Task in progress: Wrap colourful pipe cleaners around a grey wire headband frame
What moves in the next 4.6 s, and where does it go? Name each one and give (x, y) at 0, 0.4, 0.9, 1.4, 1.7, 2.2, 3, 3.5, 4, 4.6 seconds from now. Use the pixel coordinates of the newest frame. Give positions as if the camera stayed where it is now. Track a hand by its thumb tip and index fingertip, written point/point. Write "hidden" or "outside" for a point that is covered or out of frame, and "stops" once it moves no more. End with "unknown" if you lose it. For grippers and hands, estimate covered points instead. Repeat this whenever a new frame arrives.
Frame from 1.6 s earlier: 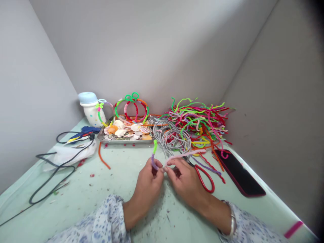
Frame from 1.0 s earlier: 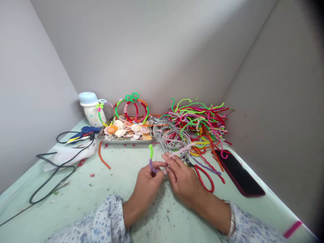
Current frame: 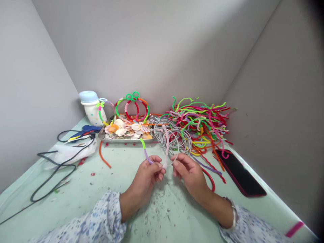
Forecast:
grey wire headband with green and purple wrapping: (161, 167) (163, 162) (165, 166) (164, 167) (164, 164) (165, 160) (169, 169) stops
pale pink pipe cleaner: (167, 145) (173, 147) (171, 147) (175, 152) (173, 151) (185, 164) (203, 187) (207, 194) (204, 195) (195, 200)
left hand: (163, 164)/(161, 161) (159, 161)/(158, 171) (164, 168)/(168, 169) (162, 168)/(166, 169) (160, 165)/(163, 166) (165, 162)/(165, 164) (166, 169)/(167, 175) (167, 168)/(168, 176) (166, 167)/(169, 171) (164, 168)/(168, 167)
right hand: (174, 161)/(171, 161) (178, 155)/(177, 162) (175, 159)/(170, 161) (169, 170)/(165, 167) (175, 168)/(171, 166) (169, 168)/(168, 162) (173, 176)/(171, 176) (174, 177)/(173, 176) (178, 173)/(172, 173) (175, 173)/(170, 173)

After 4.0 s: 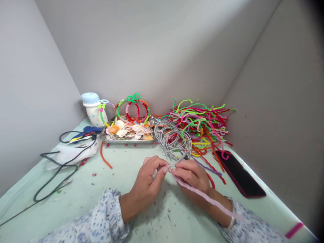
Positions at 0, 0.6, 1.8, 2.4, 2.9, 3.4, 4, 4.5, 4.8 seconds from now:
grey wire headband with green and purple wrapping: (170, 167) (169, 167) (169, 171) (167, 168) (166, 169) (164, 171) stops
pale pink pipe cleaner: (204, 195) (195, 200) (210, 181) (189, 149) (178, 149) (174, 149) (177, 150) (173, 151) (171, 150)
left hand: (166, 168)/(170, 171) (164, 168)/(168, 168) (168, 171)/(169, 176) (166, 170)/(168, 176) (165, 170)/(166, 175) (165, 172)/(164, 176) (164, 172)/(163, 176) (165, 174)/(163, 178) (164, 175)/(162, 178)
right hand: (178, 173)/(173, 173) (176, 174)/(170, 173) (177, 174)/(173, 173) (171, 169)/(171, 170) (169, 167)/(169, 170) (169, 166)/(169, 173) (170, 164)/(169, 171) (168, 167)/(169, 175) (167, 167)/(168, 176)

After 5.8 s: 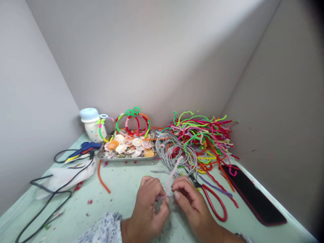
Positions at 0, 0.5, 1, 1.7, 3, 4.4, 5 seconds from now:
grey wire headband with green and purple wrapping: (168, 196) (168, 195) (168, 195) (169, 193) (171, 198) (173, 192) (176, 191)
pale pink pipe cleaner: (173, 172) (175, 171) (173, 170) (175, 168) (173, 170) (175, 165) (174, 166)
left hand: (165, 197)/(163, 204) (167, 195)/(165, 201) (166, 193)/(162, 203) (166, 192)/(165, 198) (169, 202)/(170, 206) (167, 196)/(172, 196) (166, 197)/(175, 195)
right hand: (176, 191)/(173, 194) (179, 191)/(175, 195) (176, 194)/(174, 196) (176, 191)/(174, 192) (175, 194)/(177, 204) (176, 189)/(176, 195) (176, 189)/(175, 195)

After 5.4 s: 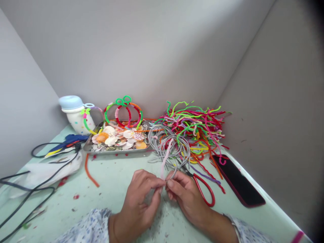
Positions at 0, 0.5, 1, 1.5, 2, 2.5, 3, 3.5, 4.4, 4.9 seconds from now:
pale pink pipe cleaner: (166, 157) (164, 158) (164, 162) (163, 164) (161, 161) (161, 160) (162, 159) (163, 159) stops
right hand: (168, 181)/(166, 186) (167, 182)/(167, 187) (167, 182)/(166, 187) (167, 182)/(167, 187) (168, 181)/(164, 177) (168, 181)/(163, 177) (168, 179)/(162, 178) (169, 178)/(163, 177) (168, 179)/(162, 180) (166, 183)/(158, 184)

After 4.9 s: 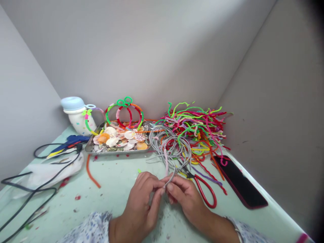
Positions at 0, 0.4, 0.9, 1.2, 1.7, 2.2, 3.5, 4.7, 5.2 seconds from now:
grey wire headband with green and purple wrapping: (168, 183) (167, 182) (161, 175) (160, 178) (163, 181) (165, 182) (166, 187) stops
pale pink pipe cleaner: (167, 161) (168, 162) (173, 177) (181, 180) (192, 193) (198, 192) (194, 222) (196, 221) (198, 221)
left hand: (160, 191)/(167, 191) (158, 191)/(165, 190) (154, 181)/(158, 181) (155, 179)/(158, 181) (159, 182)/(162, 187) (160, 183)/(164, 188) (162, 189)/(169, 190) (162, 189)/(165, 195) (162, 190)/(166, 195)
right hand: (168, 184)/(160, 185) (163, 190)/(159, 180) (165, 194)/(163, 195) (161, 190)/(159, 184) (166, 187)/(164, 187) (171, 187)/(168, 187) (174, 195)/(167, 193) (175, 198)/(166, 193) (177, 199)/(167, 195)

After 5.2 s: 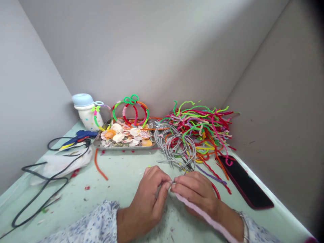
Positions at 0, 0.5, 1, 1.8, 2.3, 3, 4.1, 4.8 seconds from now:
pale pink pipe cleaner: (203, 214) (212, 193) (202, 174) (185, 162) (185, 162) (182, 161) (177, 162) (178, 161)
left hand: (168, 184)/(171, 189) (168, 184)/(173, 189) (167, 184)/(173, 188) (168, 185)/(169, 189) (167, 186)/(167, 190) (168, 186)/(168, 190) (168, 183)/(168, 186) (167, 182)/(172, 182)
right hand: (182, 193)/(173, 188) (179, 186)/(174, 185) (176, 182)/(174, 184) (172, 177)/(171, 183) (171, 180)/(171, 187) (172, 176)/(173, 185) (175, 177)/(174, 181) (176, 177)/(176, 177)

